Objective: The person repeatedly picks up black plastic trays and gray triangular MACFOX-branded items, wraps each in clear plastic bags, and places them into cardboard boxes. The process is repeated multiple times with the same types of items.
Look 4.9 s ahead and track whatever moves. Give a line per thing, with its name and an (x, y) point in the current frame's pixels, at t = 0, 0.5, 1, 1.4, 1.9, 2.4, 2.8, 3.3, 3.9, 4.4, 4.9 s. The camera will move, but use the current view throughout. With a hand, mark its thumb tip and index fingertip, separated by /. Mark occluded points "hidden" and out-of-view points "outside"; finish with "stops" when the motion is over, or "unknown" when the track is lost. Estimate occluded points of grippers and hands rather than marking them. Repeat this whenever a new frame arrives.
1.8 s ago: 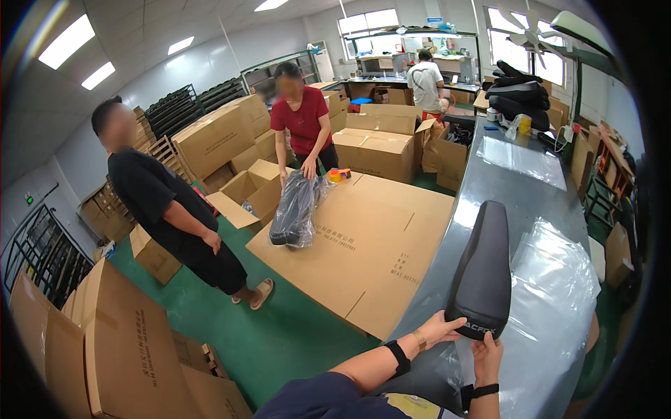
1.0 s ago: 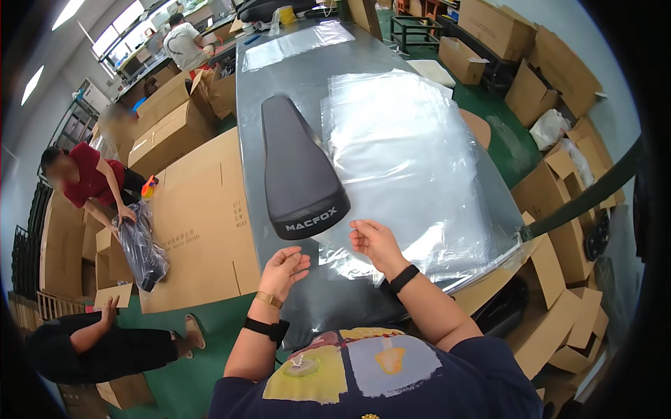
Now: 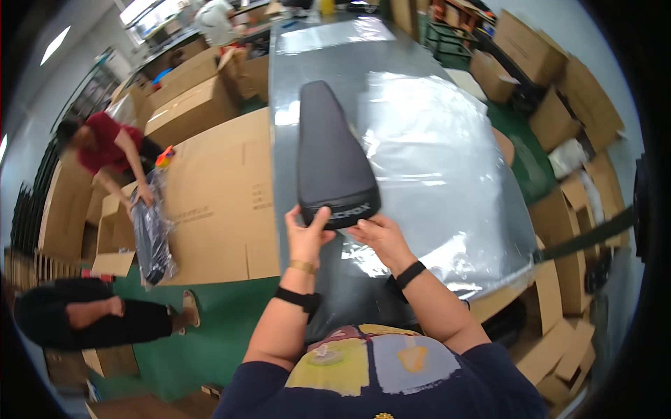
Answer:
black MACFOX bike seat: (333, 159) (337, 161) (336, 159) (337, 156) (330, 151) (271, 189) (224, 272) (377, 322) (529, 312) (515, 302) (488, 276)
clear plastic bag: hidden hidden hidden hidden hidden hidden hidden hidden (433, 192) (425, 188) (411, 189)
left hand: (326, 209)/(302, 206) (290, 225)/(290, 218) (299, 245)/(298, 241) (330, 204)/(308, 199) (317, 210)/(290, 182) (278, 245)/(266, 229) (200, 344)/(195, 318) (273, 347)/(293, 325) (419, 258)/(413, 240) (428, 267)/(424, 258) (392, 199)/(395, 208)
right hand: (363, 219)/(359, 220) (376, 210)/(373, 210) (388, 223)/(381, 227) (375, 203)/(365, 214) (386, 180)/(365, 192) (284, 274)/(274, 262) (389, 272)/(379, 258) (434, 315)/(415, 303) (527, 359)/(516, 355) (519, 360)/(511, 352) (515, 324)/(510, 309)

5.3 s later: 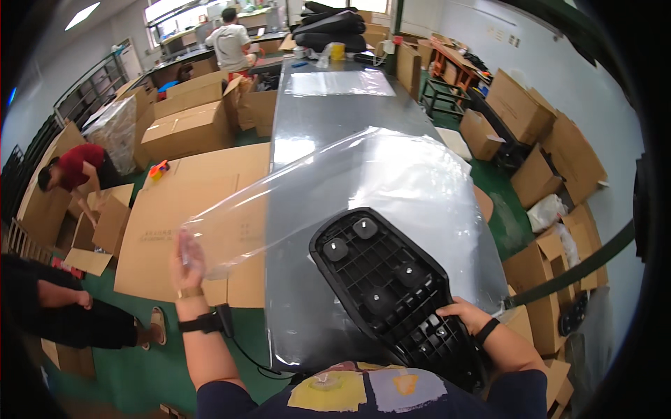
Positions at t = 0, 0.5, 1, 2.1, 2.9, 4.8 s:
black MACFOX bike seat: (396, 293) (376, 293) (376, 304) (376, 304) (360, 292) (340, 330)
clear plastic bag: (288, 199) (206, 269) (267, 289) (298, 273) (278, 235) (278, 264)
left hand: (175, 237)/(180, 230) (193, 308)/(189, 300) (327, 284)/(336, 282) (272, 314)/(262, 315) (287, 265)/(288, 274) (334, 304)/(336, 296)
right hand: (438, 313)/(429, 309) (424, 295)/(425, 288) (339, 300)/(346, 285) (319, 224)/(327, 229) (333, 239)/(340, 237) (413, 382)/(407, 360)

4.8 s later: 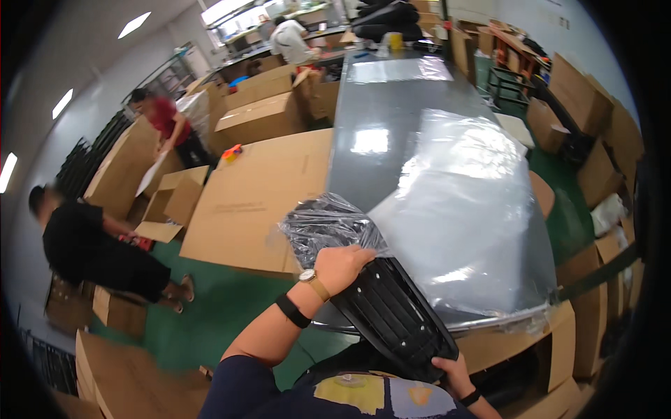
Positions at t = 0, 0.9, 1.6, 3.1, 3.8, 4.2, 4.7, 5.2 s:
black MACFOX bike seat: (375, 293) (237, 239) (214, 205) stops
clear plastic bag: (330, 230) (245, 231) (215, 203) stops
black MACFOX bike seat: hidden hidden hidden (473, 401) (485, 402) (507, 405) (454, 294) (357, 216)
left hand: (368, 260)/(372, 253) (224, 265)/(226, 254) (249, 315)/(255, 310) (328, 309)/(332, 299) (359, 327)/(353, 312) (373, 329)/(374, 316) (358, 392)/(371, 387) (330, 291)/(338, 275)
right hand: (435, 360)/(436, 337) (242, 274)/(244, 268) (269, 330)/(271, 331) (433, 411)/outside (462, 414)/(456, 408) outside outside/(430, 403) (404, 254)/(396, 252)

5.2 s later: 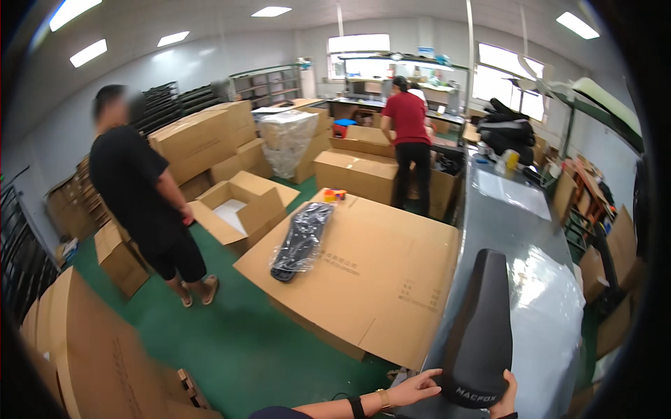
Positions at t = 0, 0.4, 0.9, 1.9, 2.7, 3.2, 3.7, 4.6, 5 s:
black MACFOX bike seat: (480, 330) (488, 287) (487, 279) hidden hidden (483, 279) (489, 281) (494, 280) (495, 280)
left hand: (440, 391)/(442, 376) (446, 382)/(445, 359) stops
right hand: (509, 373)/(495, 368) (513, 307)/(499, 306) (516, 299)/(500, 297) unknown

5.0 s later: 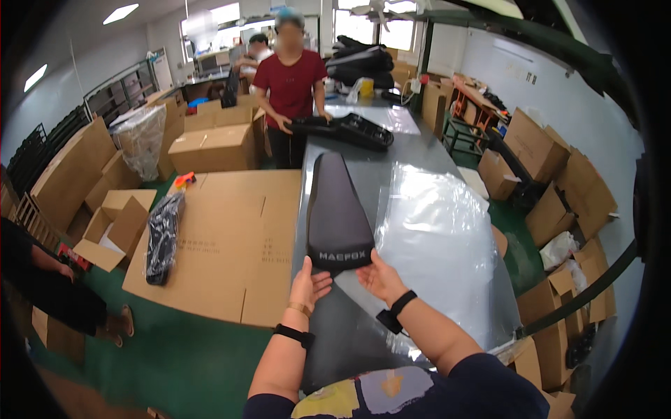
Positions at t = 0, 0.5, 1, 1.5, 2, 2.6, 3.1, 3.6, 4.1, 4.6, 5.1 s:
black MACFOX bike seat: (339, 215) (338, 213) (337, 212) (341, 217) (341, 217) (330, 241) (251, 278) (387, 341) (509, 350) (448, 324) (382, 315)
clear plastic bag: hidden hidden hidden hidden hidden hidden hidden hidden (430, 272) (346, 269) (171, 324)
left hand: (308, 257)/(317, 267) (308, 246)/(323, 259) (313, 245)/(324, 258) (313, 251)/(324, 257) (327, 306)/(327, 299) (311, 300)/(286, 268) (181, 327)/(190, 307) (272, 288)/(303, 289) (393, 349)/(391, 341) (265, 271)/(272, 270) (153, 367)/(155, 363)
right hand: (374, 249)/(363, 263) (373, 249)/(361, 264) (368, 247)/(358, 261) (366, 260)/(361, 261) (367, 280)/(362, 275) (331, 291)/(334, 283) (354, 298)/(362, 253) (460, 328)/(461, 309) (526, 371)/(510, 366) (485, 325)/(476, 332) (408, 289)/(408, 294)

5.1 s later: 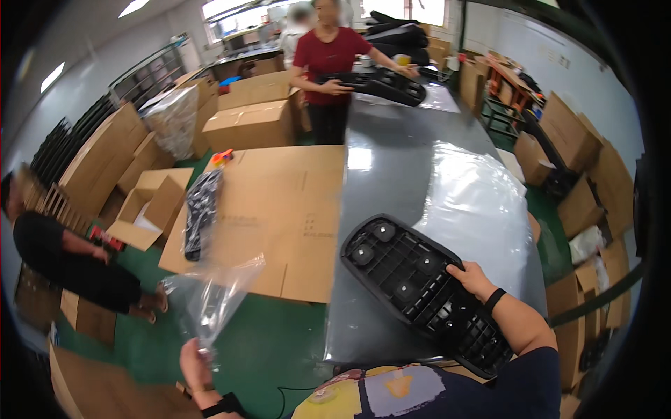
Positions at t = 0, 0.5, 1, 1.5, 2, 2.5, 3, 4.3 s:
black MACFOX bike seat: (425, 293) (378, 306) stops
clear plastic bag: (213, 299) (257, 317) (316, 333) (327, 327) (312, 329) (348, 340) (337, 318) (336, 219)
left hand: (191, 342)/(194, 338) (303, 323)/(304, 321) (348, 331)/(354, 331) (280, 300)/(287, 306) (344, 324)/(346, 324) (331, 307)/(327, 309) (304, 338)/(297, 329) (342, 257)/(337, 260)
right hand: (449, 269)/(448, 275) (389, 336)/(386, 320) (358, 329)/(367, 330) (416, 373)/(425, 354) (426, 345)/(430, 324) (565, 379)/(569, 372) (366, 278)/(367, 272) (388, 237)/(391, 238)

